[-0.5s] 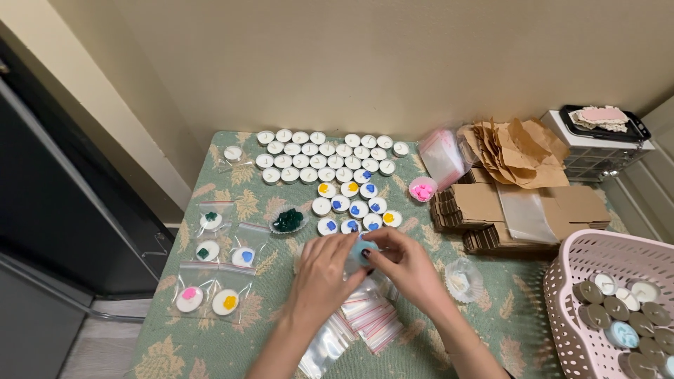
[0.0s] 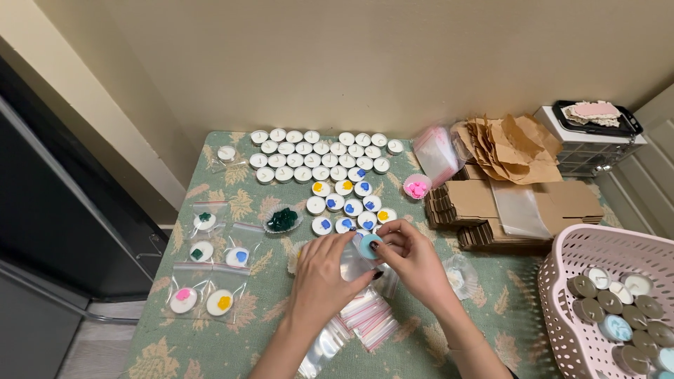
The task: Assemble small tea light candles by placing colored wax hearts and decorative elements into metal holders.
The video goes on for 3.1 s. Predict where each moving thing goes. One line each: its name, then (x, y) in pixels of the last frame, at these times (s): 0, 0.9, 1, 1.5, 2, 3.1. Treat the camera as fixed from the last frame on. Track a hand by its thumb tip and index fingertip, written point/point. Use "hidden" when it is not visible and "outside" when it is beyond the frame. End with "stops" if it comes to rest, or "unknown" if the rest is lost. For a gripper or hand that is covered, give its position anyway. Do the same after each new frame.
light blue tea light candle: (370, 246) (369, 263) (367, 261) (371, 247) (372, 257) (365, 265)
small clear zip bag: (357, 263) (365, 275) (365, 274) (366, 267) (375, 264) (369, 257)
left hand: (370, 276)/(348, 231) (376, 283)/(358, 246) (376, 281)/(355, 245) (382, 269)/(352, 237) (386, 270)/(366, 237) (388, 268)/(352, 219)
right hand: (376, 245)/(377, 237) (376, 261)/(368, 248) (374, 259)/(365, 246) (386, 245)/(379, 234) (390, 246)/(376, 244) (387, 244)/(381, 244)

